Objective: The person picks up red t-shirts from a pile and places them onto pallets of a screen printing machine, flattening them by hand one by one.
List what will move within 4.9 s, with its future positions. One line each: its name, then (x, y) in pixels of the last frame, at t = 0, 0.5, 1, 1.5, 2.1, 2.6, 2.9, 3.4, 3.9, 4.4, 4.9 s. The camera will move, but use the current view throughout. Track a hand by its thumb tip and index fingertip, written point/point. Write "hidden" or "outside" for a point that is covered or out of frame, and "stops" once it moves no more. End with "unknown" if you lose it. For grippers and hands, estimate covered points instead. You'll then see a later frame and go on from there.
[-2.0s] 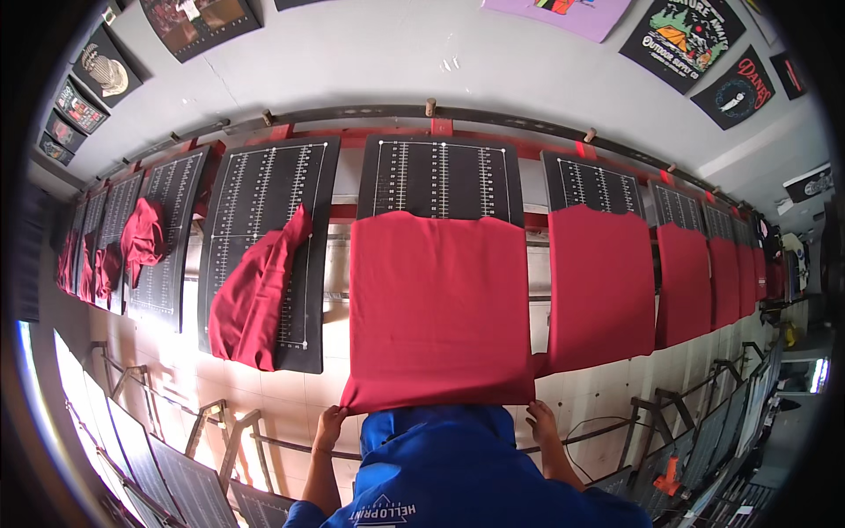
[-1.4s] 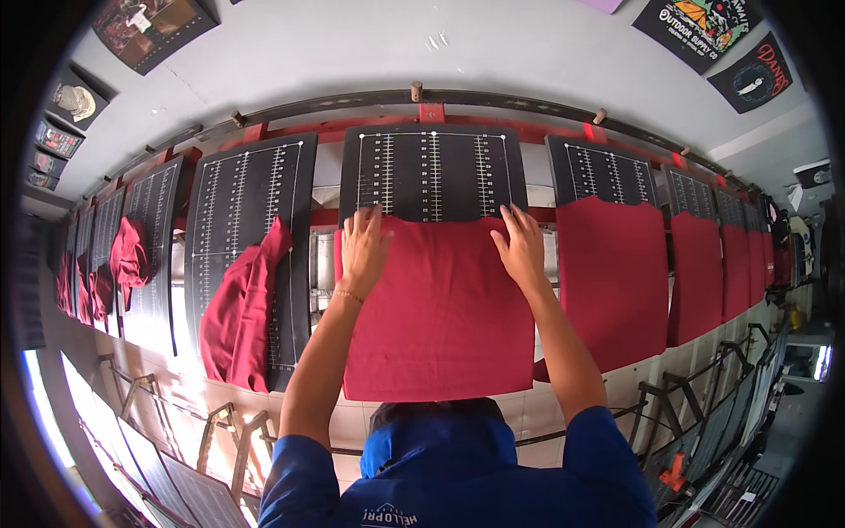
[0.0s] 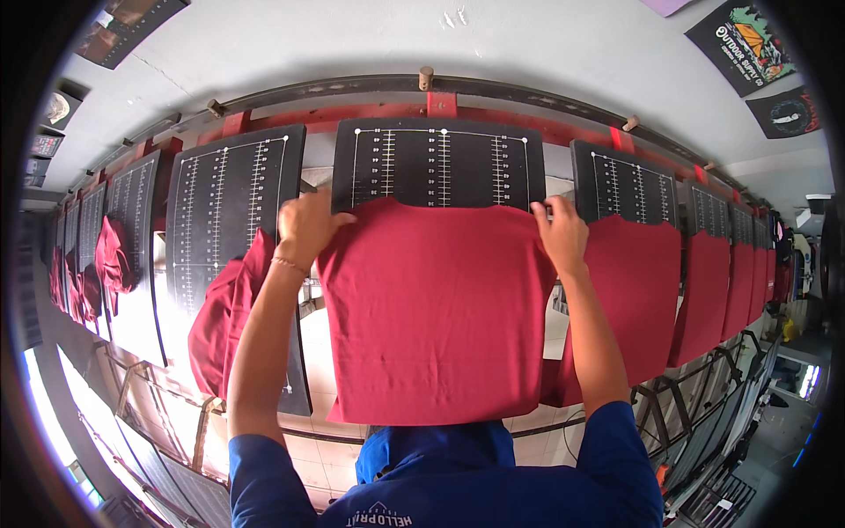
red t-shirt: (222, 321) (222, 321) (222, 321) (222, 321) (222, 321) (222, 321) (222, 321) (222, 321) (222, 321) (236, 328) (212, 340)
left hand: (351, 213)/(325, 204) (329, 297)/(332, 282) (327, 362)/(345, 360) (331, 371)/(348, 367) (340, 355)/(338, 359) (303, 439)/(297, 429) (344, 424)/(331, 410) (397, 289)/(367, 257) (487, 381)/(491, 347) (225, 391)/(208, 387) (151, 325)/(163, 326)
right hand: (535, 205)/(548, 203) (557, 281)/(553, 268) (540, 363)/(521, 358) (528, 359)/(542, 341) (415, 387)/(398, 356) (372, 349)/(356, 306) (335, 383)/(314, 350) (484, 336)/(496, 298) (513, 293)/(533, 254) (329, 402)/(325, 370) (254, 352)/(262, 349)

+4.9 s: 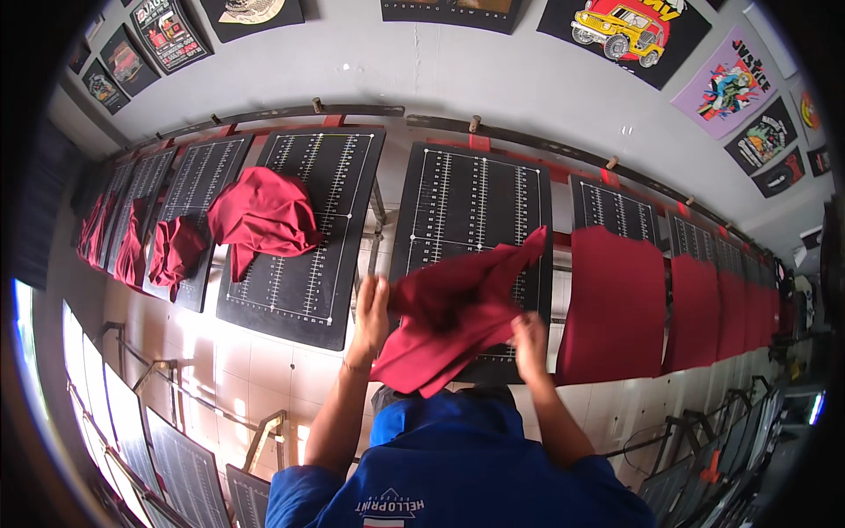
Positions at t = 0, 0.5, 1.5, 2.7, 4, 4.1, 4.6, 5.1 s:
red t-shirt: (449, 314) (465, 296) (487, 334) (463, 258) (461, 317) (462, 309) (463, 311) (465, 291)
left hand: (381, 284)/(390, 291) (440, 346)/(445, 346) (432, 390)/(441, 395) (337, 336)/(345, 331) (356, 376)/(355, 380) (371, 335)/(370, 335) (423, 232)/(419, 230) (433, 201)/(423, 200)
right hand: (517, 319)/(515, 321) (479, 324)/(502, 322) (576, 388)/(556, 370) (576, 321)/(568, 316) (538, 410)/(542, 413) (541, 369)/(546, 372) (522, 242)/(527, 238) (525, 214)/(531, 216)

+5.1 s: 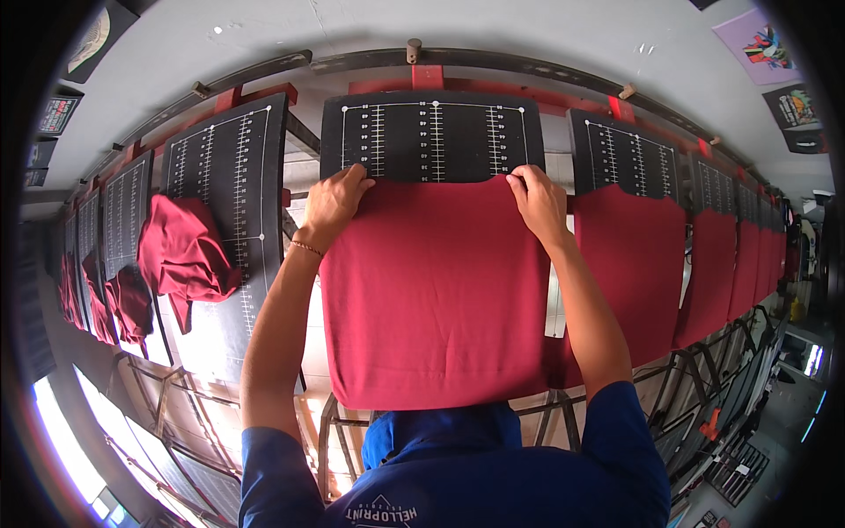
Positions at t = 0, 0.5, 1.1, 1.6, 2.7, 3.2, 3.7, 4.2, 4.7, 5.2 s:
left hand: (371, 181)/(357, 182) (370, 183)/(359, 177) (321, 284)/(326, 271) (332, 359)/(349, 358) (326, 337)/(336, 339) (321, 332)/(318, 327) (300, 337)/(298, 336) (295, 338)/(294, 333) (386, 299)/(358, 266) (471, 393)/(473, 360)
right hand: (510, 176)/(518, 177) (511, 175)/(523, 173) (573, 260)/(577, 242) (550, 356)/(535, 347) (541, 339)/(546, 328) (441, 255)/(451, 211) (374, 299)/(364, 262) (319, 295)/(312, 255) (483, 333)/(490, 291) (500, 304)/(524, 266)

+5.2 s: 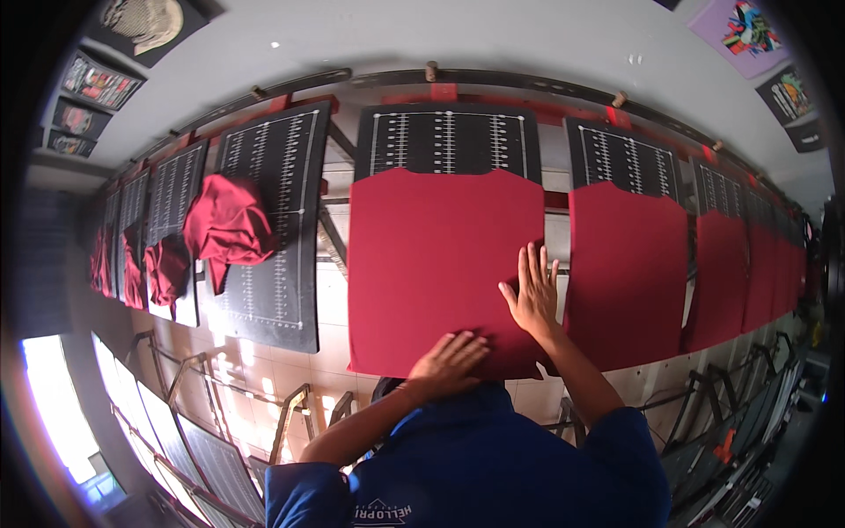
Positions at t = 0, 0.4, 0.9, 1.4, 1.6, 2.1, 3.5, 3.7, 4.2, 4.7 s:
red t-shirt: (227, 224) (227, 224) (230, 221) (178, 248) (118, 253) (113, 228) (206, 261) (257, 243) (291, 265) (310, 278)
left hand: (471, 375)/(475, 341) (275, 308)/(252, 292) (226, 267)/(219, 258) (151, 227)/(148, 219) (63, 252)/(59, 246) unknown
right hand: (501, 287)/(523, 253) (364, 362)/(358, 334) (218, 266)/(207, 250) (144, 256)/(144, 237) (148, 274)/(144, 253) unknown

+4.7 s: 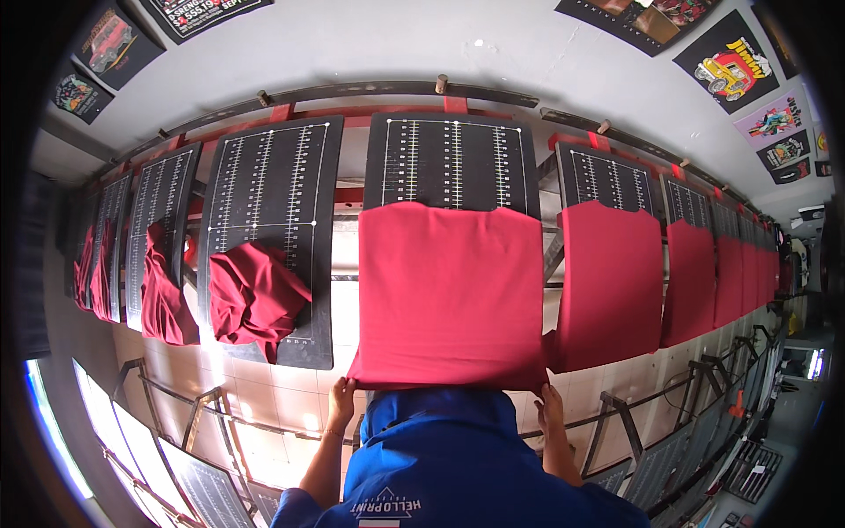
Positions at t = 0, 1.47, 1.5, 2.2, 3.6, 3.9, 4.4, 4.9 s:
red t-shirt: (450, 296) (451, 267) (451, 267) (450, 273) stops
left hand: (353, 378)/(351, 386) (391, 177)/(377, 177) (391, 177)/(377, 177) (358, 230)/(356, 220) (330, 349)/(327, 349) (332, 350)/(329, 350) (332, 348)/(328, 351) (357, 320)/(347, 308)
right hand: (545, 383)/(540, 381) (516, 182)/(524, 184) (516, 182)/(524, 183) (555, 236)/(553, 229) (567, 348)/(566, 350) (566, 348)/(564, 350) (559, 350)/(561, 354) (543, 332)/(555, 323)

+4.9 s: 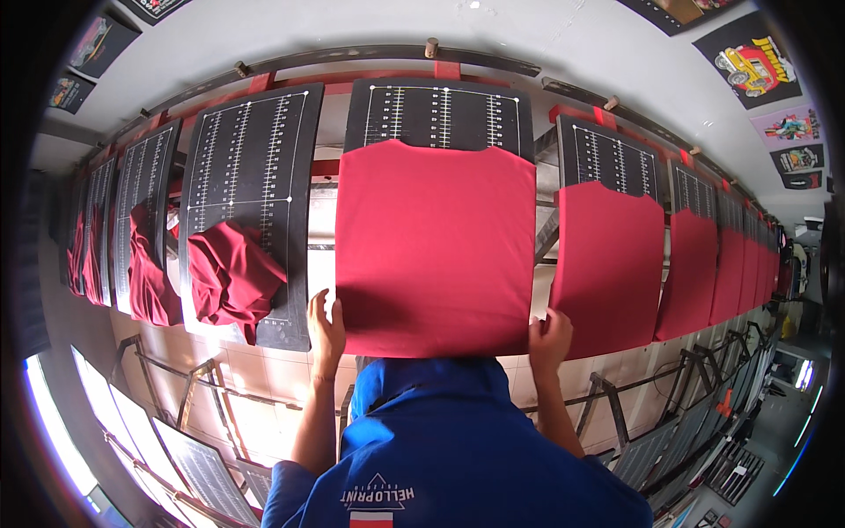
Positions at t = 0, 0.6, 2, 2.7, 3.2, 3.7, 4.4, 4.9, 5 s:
red t-shirt: (436, 251) (429, 245) (438, 249) (405, 260) (235, 334) stops
red t-shirt: (234, 276) (234, 276) (234, 276) (234, 276) (233, 276) (110, 275) (46, 338) (71, 206) (117, 181)
left hand: (336, 301)/(326, 288) (339, 162)/(345, 166) (432, 179)/(408, 148) (341, 362)/(323, 346) (227, 301)/(208, 286) (108, 238)/(105, 231) unknown
right hand: (531, 318)/(543, 310) (415, 355)/(395, 324) (464, 348)/(458, 315) (383, 273)/(390, 233) (223, 282)/(215, 276) unknown

